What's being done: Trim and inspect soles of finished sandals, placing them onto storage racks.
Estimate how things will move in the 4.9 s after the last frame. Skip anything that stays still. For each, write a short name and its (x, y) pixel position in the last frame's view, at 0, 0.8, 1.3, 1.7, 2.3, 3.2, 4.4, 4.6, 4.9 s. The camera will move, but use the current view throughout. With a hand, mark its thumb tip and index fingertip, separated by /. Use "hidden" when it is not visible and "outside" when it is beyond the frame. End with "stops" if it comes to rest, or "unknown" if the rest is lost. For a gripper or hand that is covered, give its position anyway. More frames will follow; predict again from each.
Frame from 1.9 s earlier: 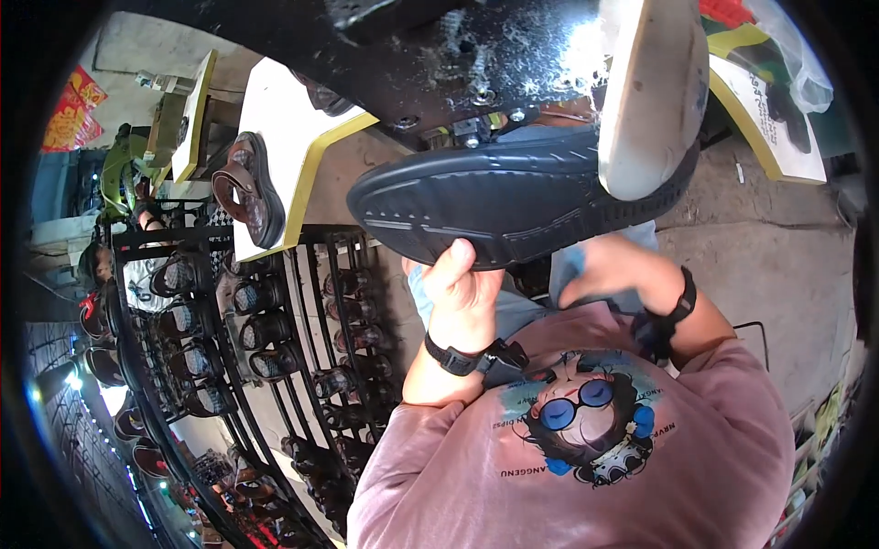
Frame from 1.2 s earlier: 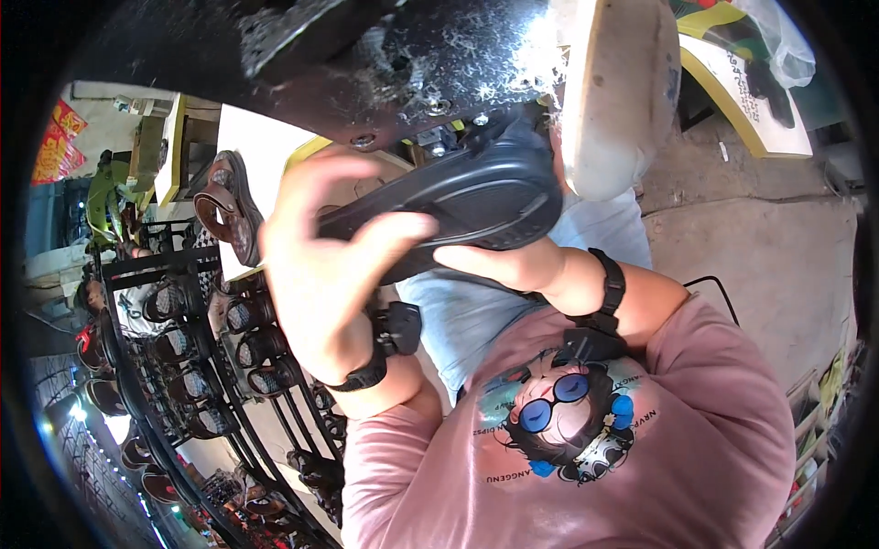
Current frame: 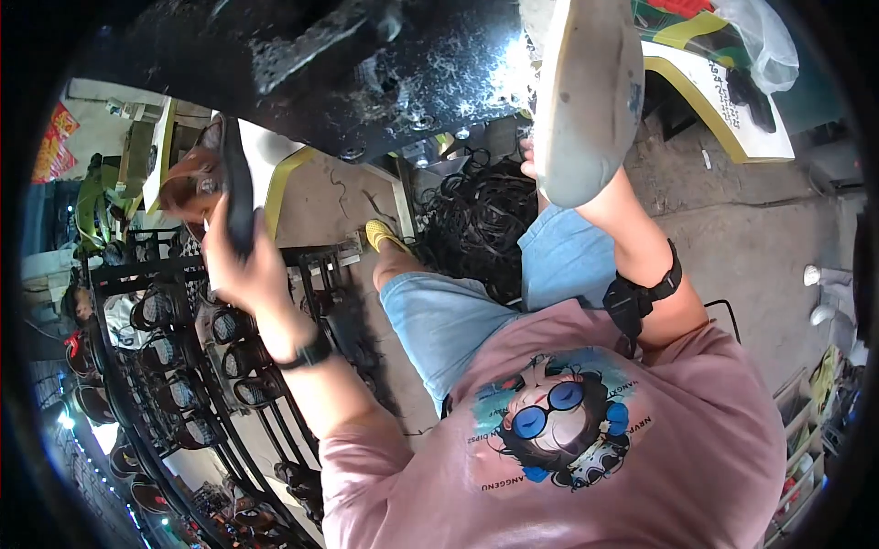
brown sandal with white sticker: hidden (448, 310) (549, 196) (494, 201) (395, 230) (477, 217) (464, 217) (458, 229) (467, 227)
left hand: (252, 225)/(222, 215) (476, 348)/(440, 288) (547, 223)/(529, 187) (412, 259)/(412, 194) (357, 237)/(293, 171) (460, 248)/(423, 194) (447, 229)/(418, 201) (428, 240)/(422, 204) (405, 232)/(405, 193)
right hand: (522, 171)/(526, 142) (460, 328)/(438, 243) (614, 389)/(572, 336) (631, 204)/(587, 152) (427, 270)/(407, 216) (485, 236)/(535, 185) (457, 271)/(482, 181) (498, 261)/(511, 176) (502, 220)/(515, 161)

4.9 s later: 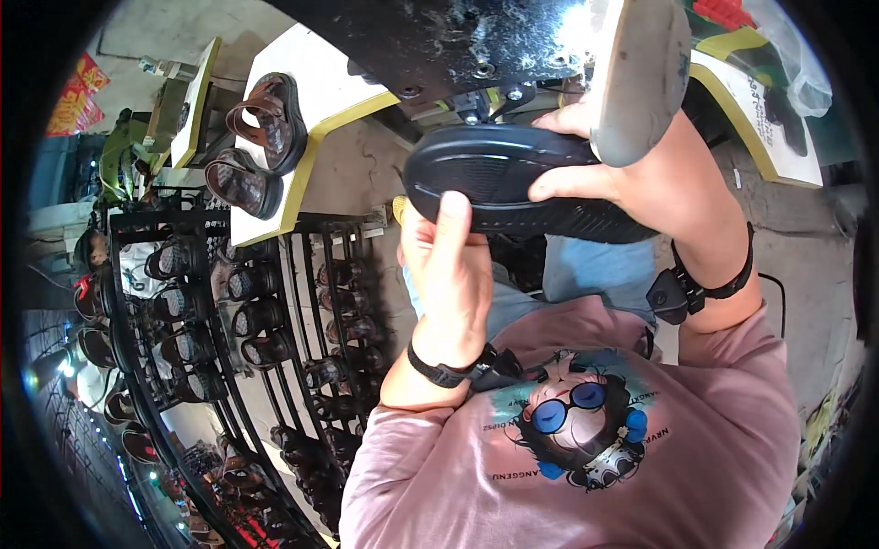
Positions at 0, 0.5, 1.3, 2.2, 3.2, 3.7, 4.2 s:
brown sandal with white sticker: (522, 181) (290, 77) (302, 92) stops
brown sandal with black sole: hidden (367, 33) (481, 278) (532, 187) (490, 204) (514, 172) (537, 174)
left hand: (445, 194)/(449, 157) (322, 123)/(314, 100) (513, 325)/(505, 241) (427, 227)/(441, 169) (466, 250)/(425, 203) (531, 223)/(506, 156) (439, 220)/(445, 162)
right hand: (544, 195)/(562, 140) (535, 196)/(537, 165) (508, 298)/(517, 233) (660, 230)/(631, 164) (531, 216)/(539, 174) (502, 179)/(546, 67) (573, 240)/(553, 194)

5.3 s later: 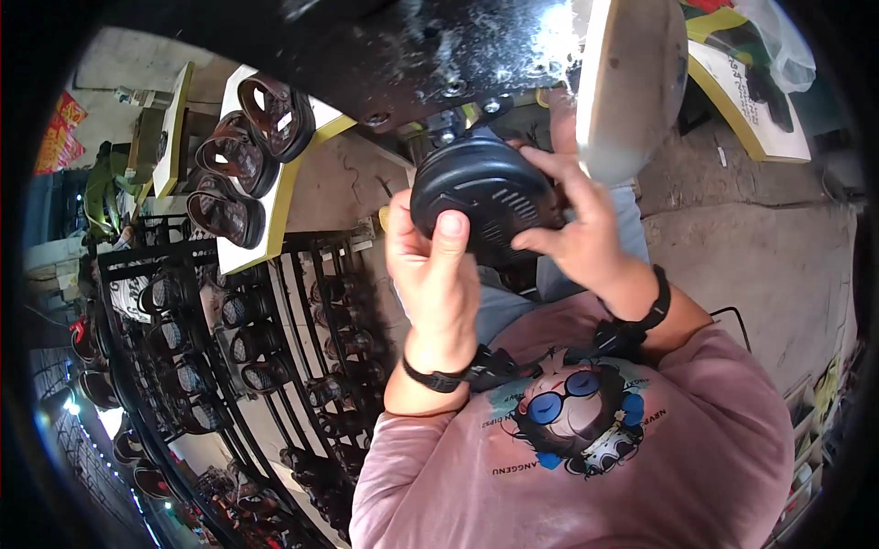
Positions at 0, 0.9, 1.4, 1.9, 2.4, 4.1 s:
brown sandal with black sole: (225, 210) (225, 210) (216, 194) (340, 359) (331, 384) hidden
brown sandal with black sole: (236, 155) (236, 155) (259, 138) (362, 327) (345, 338) hidden
brown sandal with white sticker: (276, 115) (276, 115) (299, 88) (398, 285) (313, 300) hidden
brown sandal with black sole: (486, 196) (320, 67) (328, 36) (412, 230) (311, 263) hidden
left hand: (456, 211)/(439, 186) (361, 117)/(354, 92) (241, 153)/(241, 153) (373, 349)/(358, 341) (332, 338)/(335, 345) (280, 297)/(245, 292)
right hand: (508, 245)/(532, 157) (376, 221)/(389, 200) (311, 65)/(321, 46) (419, 263)/(426, 246) (318, 282)/(313, 272) (394, 265)/(394, 257)

